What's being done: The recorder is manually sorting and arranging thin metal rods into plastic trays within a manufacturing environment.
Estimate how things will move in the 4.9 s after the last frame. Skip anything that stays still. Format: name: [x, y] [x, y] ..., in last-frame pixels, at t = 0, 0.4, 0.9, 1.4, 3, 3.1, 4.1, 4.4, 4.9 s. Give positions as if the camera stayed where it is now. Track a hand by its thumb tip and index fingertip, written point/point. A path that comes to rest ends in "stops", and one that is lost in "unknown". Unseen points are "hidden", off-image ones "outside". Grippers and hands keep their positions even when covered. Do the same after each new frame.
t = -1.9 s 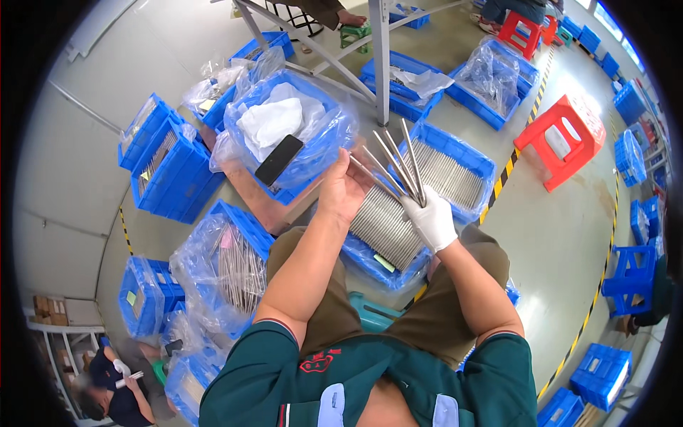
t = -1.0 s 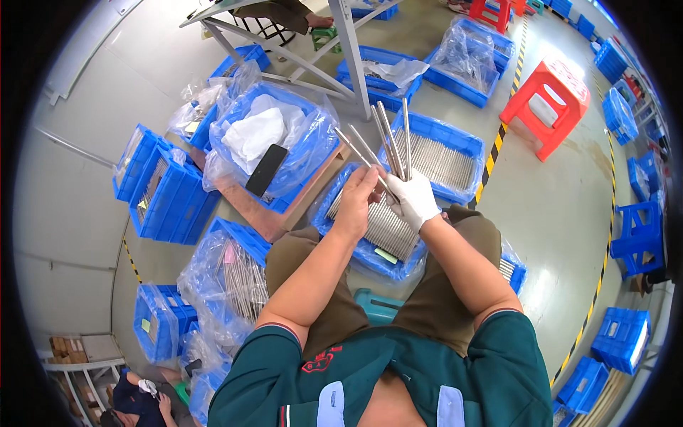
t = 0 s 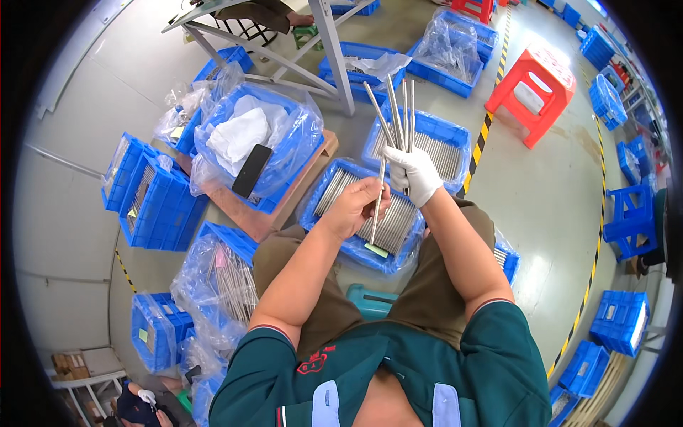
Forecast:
bunch of thin metal rods: [397, 130] [411, 126] [417, 124] [420, 121] [365, 152] [366, 153] [398, 127] [401, 123] [395, 130]
left hand: [377, 181]/[386, 195] [384, 185]/[393, 202] [384, 188]/[390, 202] [358, 176]/[371, 185] [336, 155]/[351, 156] [337, 155]/[352, 156] [378, 180]/[382, 192] [390, 196]/[390, 209] [386, 194]/[387, 208]
right hand: [388, 149]/[395, 158] [393, 147]/[400, 153] [395, 141]/[403, 146] [402, 136]/[407, 142] [370, 175]/[373, 178] [371, 175]/[374, 178] [385, 144]/[388, 150] [389, 139]/[396, 149] [381, 148]/[385, 156]

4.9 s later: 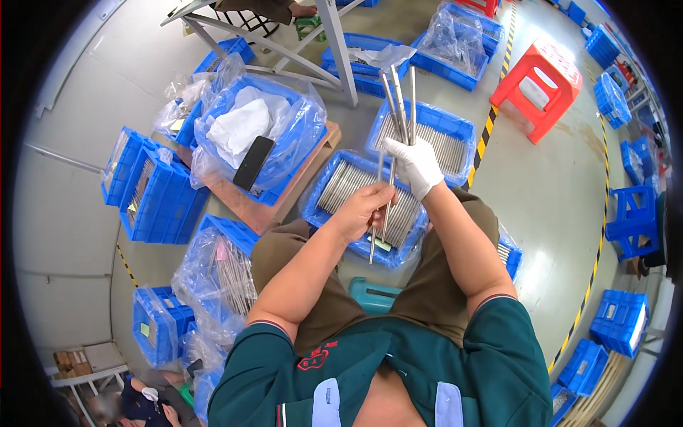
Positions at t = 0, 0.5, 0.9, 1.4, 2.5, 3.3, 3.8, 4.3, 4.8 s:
bunch of thin metal rods: [401, 123] [416, 121] [417, 119] [421, 117] [385, 140] [376, 138] [362, 157] [366, 154] [368, 153]
left hand: [391, 188]/[393, 202] [392, 179]/[395, 197] [389, 179]/[390, 199] [383, 176]/[394, 194] [379, 180]/[383, 202] [337, 149]/[350, 159] [308, 138]/[326, 139] [343, 145]/[356, 146] [347, 149]/[359, 151]
right hand: [387, 140]/[391, 149] [396, 131]/[405, 143] [394, 132]/[405, 143] [397, 129]/[407, 137] [375, 160]/[379, 165] [385, 155]/[390, 167] [377, 179]/[380, 183] [374, 171]/[375, 177] [372, 169]/[374, 174]

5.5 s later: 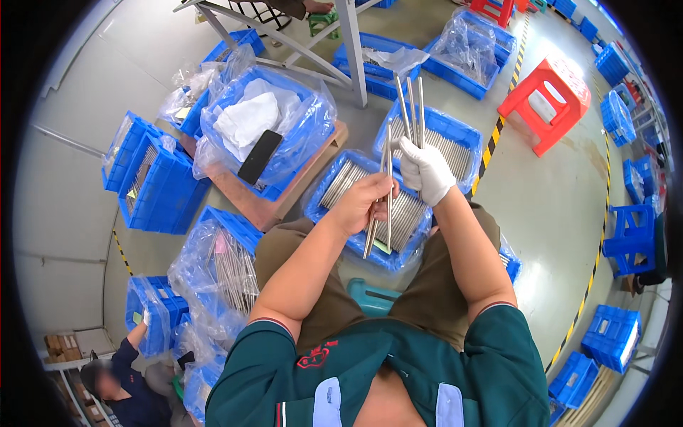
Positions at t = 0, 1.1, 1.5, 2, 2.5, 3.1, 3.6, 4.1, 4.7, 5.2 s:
bunch of thin metal rods: [397, 160] [378, 156] [342, 175] [359, 176] [370, 174] [367, 183] [386, 206] [377, 203] [359, 192] [350, 179]
left hand: [389, 178]/[393, 194] [377, 174]/[385, 185] [317, 137]/[338, 142] [345, 143]/[361, 147] [370, 157]/[384, 162] [368, 159]/[377, 170] [394, 179]/[399, 196] [369, 167]/[383, 182] [358, 158]/[370, 167] [330, 142]/[349, 143]
right hand: [403, 140]/[399, 150] [381, 151]/[385, 164] [390, 170]/[388, 186] [384, 176]/[382, 184] [382, 165]/[382, 173] [394, 149]/[393, 160] [403, 130]/[405, 143] [395, 150]/[400, 165] [378, 157]/[386, 171] [384, 179]/[385, 191]

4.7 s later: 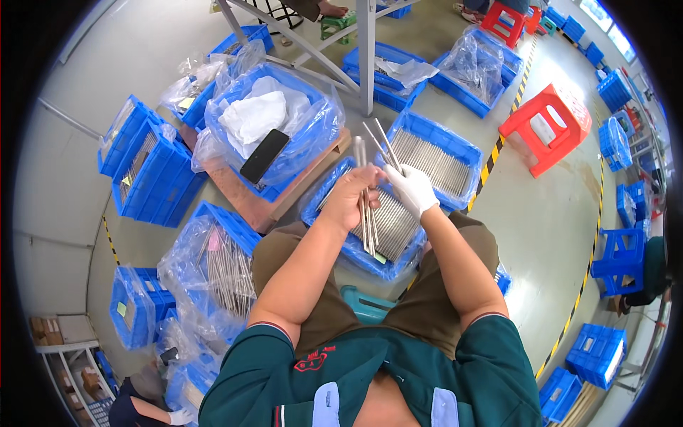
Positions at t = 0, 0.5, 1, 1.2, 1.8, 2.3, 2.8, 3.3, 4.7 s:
bunch of thin metal rods: [365, 201] [357, 187] [373, 194] [377, 196] [385, 219] [399, 228] [383, 210] [358, 189] [366, 199]
left hand: [369, 168]/[379, 177] [343, 148]/[360, 151] [375, 163]/[387, 167] [382, 168]/[394, 174] [393, 184]/[401, 201] [411, 207]/[414, 224] [383, 179]/[393, 195] [353, 156]/[366, 164] [369, 164]/[379, 173]
right hand: [387, 168]/[392, 182] [391, 190]/[390, 202] [390, 183]/[386, 191] [390, 178]/[388, 188] [399, 156]/[398, 169] [456, 132]/[448, 144] [398, 161]/[400, 177] [399, 172]/[391, 183] [384, 186]/[380, 196]

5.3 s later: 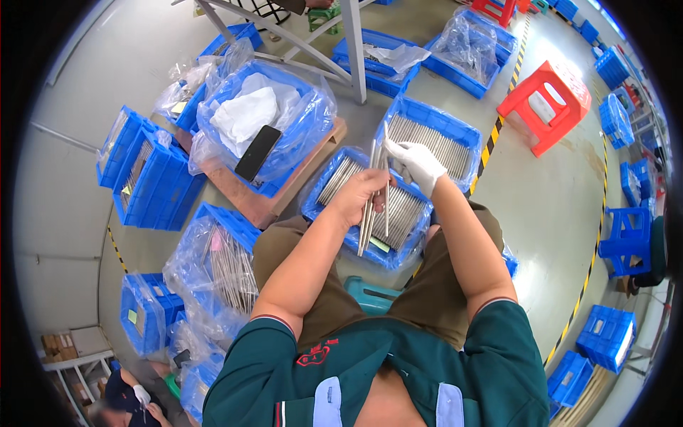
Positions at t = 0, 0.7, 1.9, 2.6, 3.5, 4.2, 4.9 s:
bunch of thin metal rods: [372, 197] [374, 198] [462, 142] [445, 159] [451, 154] [451, 151] hidden
small metal ring gauge: hidden hidden [366, 176] [372, 173] [375, 171] [344, 155] [274, 153]
left hand: [386, 172]/[391, 183] [375, 171]/[384, 182] [364, 172]/[371, 179] [369, 167]/[376, 179] [373, 165]/[380, 178] [337, 147]/[348, 159] [258, 153]/[282, 152]
right hand: [386, 141]/[387, 160] [381, 158]/[387, 176] [469, 124]/[468, 128] [441, 156]/[446, 161] [448, 161]/[449, 164] [441, 142]/[444, 144] [338, 183]/[352, 179]

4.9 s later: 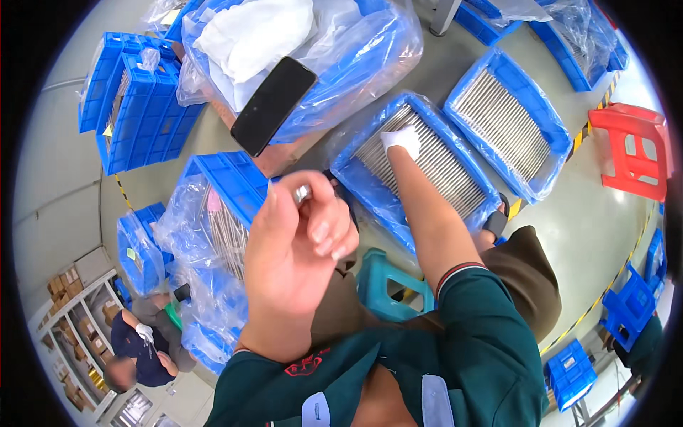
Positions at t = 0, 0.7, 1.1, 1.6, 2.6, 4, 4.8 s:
bunch of thin metal rods: hidden [398, 133] [398, 131] [415, 139] [427, 150] [553, 227] [602, 233]
small metal ring gauge: [302, 193] [284, 200] [291, 203] [301, 206] [323, 147] hidden hidden
left hand: [264, 185]/[321, 195] [240, 191]/[305, 205] [253, 193]/[311, 209] [259, 196]/[322, 210] [301, 139]/[339, 147] [503, 225]/[513, 231] [508, 279]/[502, 286]
right hand: [387, 134]/[406, 132] [394, 129]/[419, 124] [398, 133]/[419, 122] [418, 164]/[431, 160] [422, 166]/[426, 181] [512, 261]/[513, 257] [577, 231]/[562, 246]

